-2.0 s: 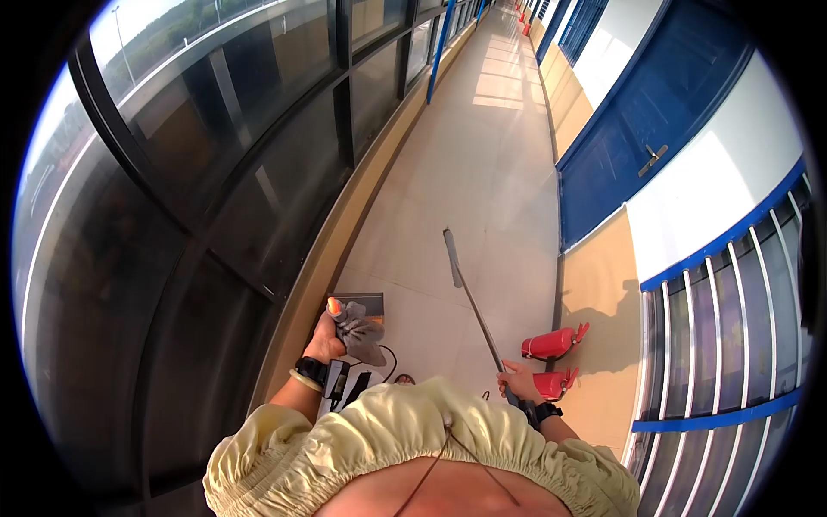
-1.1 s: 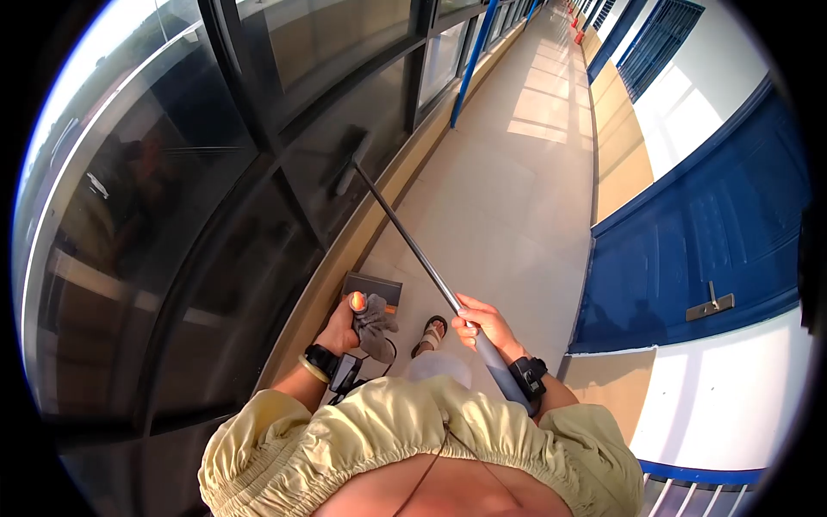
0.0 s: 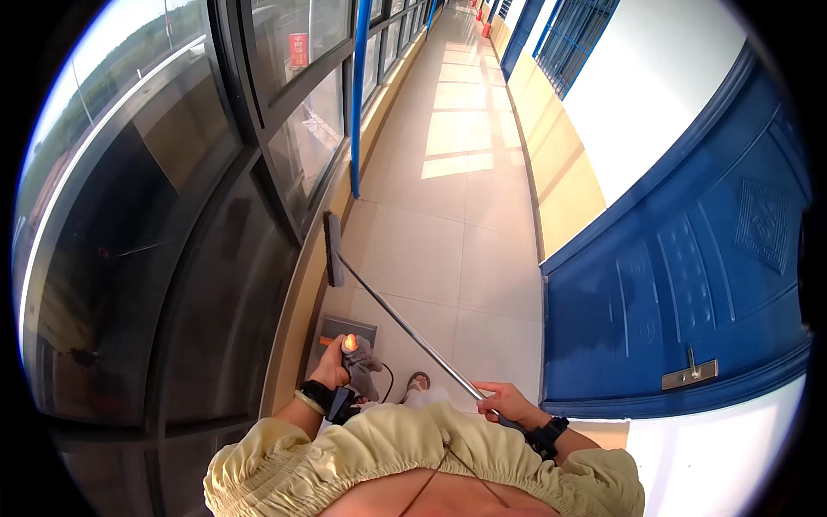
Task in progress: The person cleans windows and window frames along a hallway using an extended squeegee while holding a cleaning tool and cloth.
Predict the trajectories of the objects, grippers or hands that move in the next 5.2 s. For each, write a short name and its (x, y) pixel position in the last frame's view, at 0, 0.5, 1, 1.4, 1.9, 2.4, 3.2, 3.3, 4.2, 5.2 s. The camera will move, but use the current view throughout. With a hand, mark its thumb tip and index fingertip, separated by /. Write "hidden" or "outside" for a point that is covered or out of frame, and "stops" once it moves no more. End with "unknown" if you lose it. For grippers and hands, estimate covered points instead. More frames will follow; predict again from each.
long-handled gray squeegee broom: (401, 323) (493, 211) (460, 131) (443, 88) (451, 78) (428, 53) (454, 51) (450, 47) (446, 34) (483, 38)
gray and orange upright dustpan: (346, 335) (400, 224) (410, 126) (415, 92) (426, 75) (415, 65) (433, 53) (431, 56) (428, 43) (460, 27)
gray cleaning cloth: (362, 366) (410, 247) (418, 138) (424, 103) (430, 81) (424, 72) (438, 57) (434, 60) (429, 46) (460, 30)
left hand: (348, 333)/(360, 339) (387, 215)/(401, 220) (405, 121)/(408, 122) (411, 92)/(420, 93) (420, 74)/(426, 73) (413, 65)/(421, 64) (427, 52)/(432, 51) (425, 55)/(429, 55) (424, 42)/(426, 43) (458, 27)/(459, 27)
right hand: (480, 403)/(470, 384) (530, 277)/(526, 264) (495, 164)/(491, 162) (473, 104)/(467, 105) (478, 89)/(474, 92) (447, 58)/(441, 61) (475, 56)/(470, 59) (467, 52)/(462, 54) (457, 36)/(454, 38) (488, 38)/(489, 42)

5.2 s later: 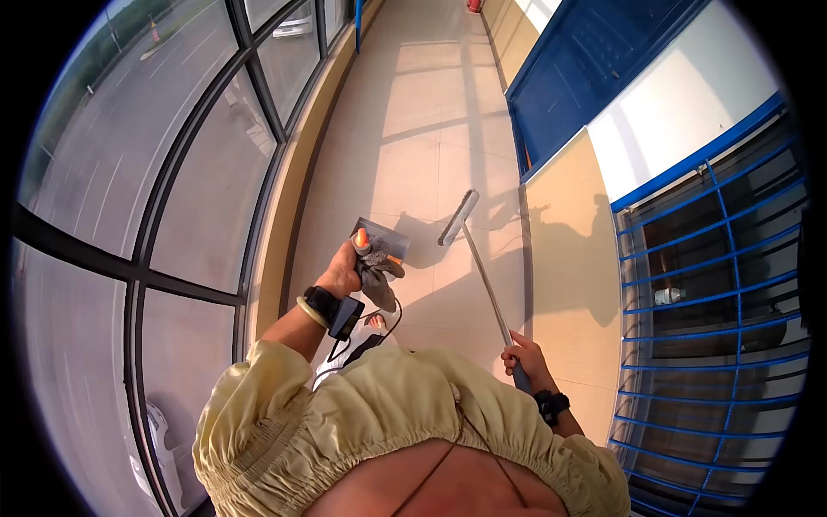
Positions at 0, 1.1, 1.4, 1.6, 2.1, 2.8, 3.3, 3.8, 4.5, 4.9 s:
long-handled gray squeegee broom: (487, 287) (418, 45) (411, 20) (402, 7) outside (408, 4) (408, 4) (413, 6) outside outside
gray and orange upright dustpan: (381, 242) (364, 50) (364, 24) (368, 20) (377, 3) (376, 6) (382, 4) (380, 7) (373, 9) (373, 6)
gray cleaning cloth: (379, 277) (364, 61) (364, 31) (372, 29) (391, 9) stops
left hand: (367, 235)/(376, 242) (355, 49)/(361, 49) (356, 25)/(360, 24) (362, 24)/(368, 25) (379, 7)/(384, 8) (373, 7)/(379, 5) stops
right hand: (508, 350)/(509, 331) (436, 57)/(434, 55) (422, 26)/(419, 26) (411, 12)/(410, 11) outside (436, 2)/(429, 2) outside (446, 2)/(437, 1) outside outside

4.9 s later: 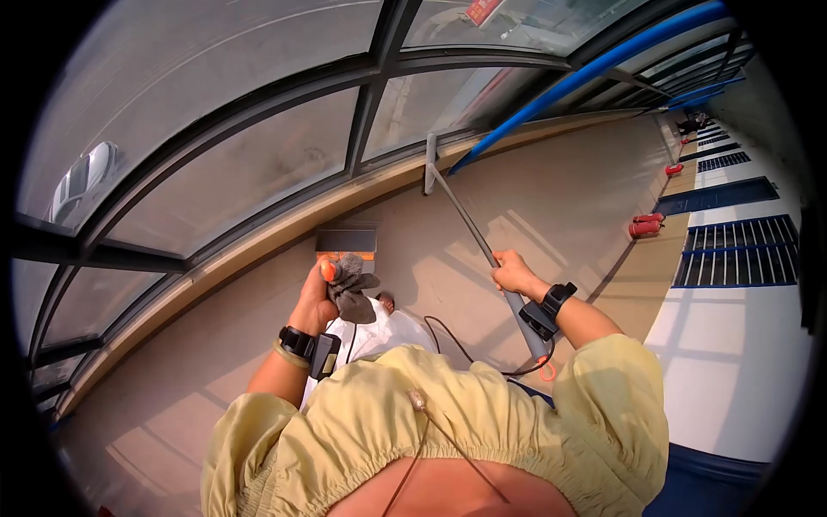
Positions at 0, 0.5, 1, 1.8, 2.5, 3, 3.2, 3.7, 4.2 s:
long-handled gray squeegee broom: (479, 240) (438, 290) (446, 325) (423, 329) (259, 394) (244, 393) (242, 399) (311, 405) (453, 313)
gray and orange upright dustpan: (345, 249) (349, 282) (349, 298) (312, 379) (185, 422) (171, 429) (183, 414) (212, 412) (259, 404)
gray cleaning cloth: (354, 288) (350, 305) (350, 319) (330, 400) (209, 433) (199, 436) (200, 427) (230, 436) (281, 434)
left hand: (333, 255)/(349, 258) (336, 258)/(335, 277) (336, 269)/(344, 288) (298, 367)/(316, 378) (181, 411)/(189, 418) (171, 416)/(184, 420) (175, 410)/(185, 412) (206, 416)/(216, 418) (255, 415)/(268, 411)
right hand: (497, 271)/(494, 271) (482, 361)/(475, 334) (482, 392)/(479, 363) (483, 376)/(475, 355) (322, 420)/(303, 406) (326, 429)/(303, 415) (330, 438)/(307, 422) (373, 443)/(360, 424) (484, 353)/(480, 335)

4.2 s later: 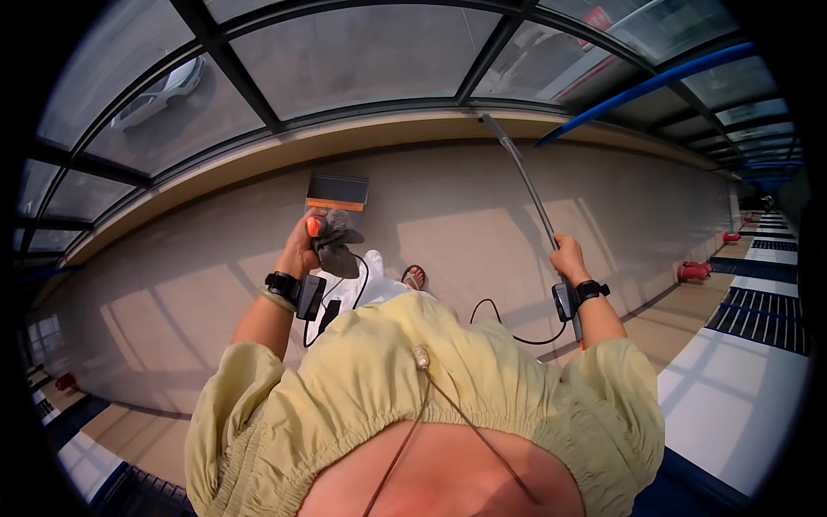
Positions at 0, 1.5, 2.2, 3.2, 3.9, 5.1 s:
long-handled gray squeegee broom: (536, 204) (408, 182) (220, 220) (88, 293) (58, 285) (92, 326)
gray and orange upright dustpan: (335, 200) (317, 190) (180, 274) (92, 327) (62, 320) (79, 310)
gray cleaning cloth: (337, 244) (336, 220) (205, 303) (106, 347) (75, 342) (89, 331)
left hand: (324, 209)/(339, 213) (309, 189)/(328, 192) (183, 282)/(193, 281) (94, 339)/(99, 334) (68, 336)/(70, 333) (80, 314)/(82, 317)
right hand: (555, 251)/(554, 236) (477, 235)/(461, 216) (292, 239)/(273, 225) (107, 292)/(100, 284) (67, 284)/(66, 282) (107, 364)/(105, 348)

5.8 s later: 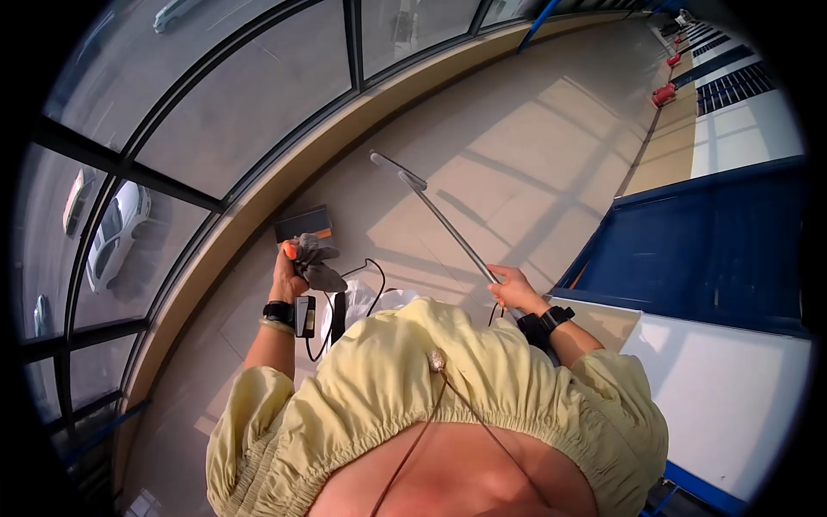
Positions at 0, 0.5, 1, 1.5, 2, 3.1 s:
long-handled gray squeegee broom: (456, 237) (523, 168) (584, 122) (606, 69) (626, 65) (638, 89)
gray and orange upright dustpan: (304, 231) (437, 100) (530, 54) (573, 36) (598, 23) (643, 68)
gray cleaning cloth: (318, 265) (430, 125) (528, 67) (573, 46) (601, 32) (625, 59)
left hand: (295, 237)/(306, 240) (423, 102)/(428, 105) (524, 48)/(532, 54) (566, 33)/(572, 36) (600, 23)/(603, 25) (636, 64)/(633, 65)
right hand: (492, 288)/(488, 267) (543, 218)/(542, 212) (598, 160)/(596, 158) (616, 88)/(615, 88) (634, 79)/(633, 82) (633, 81)/(631, 82)

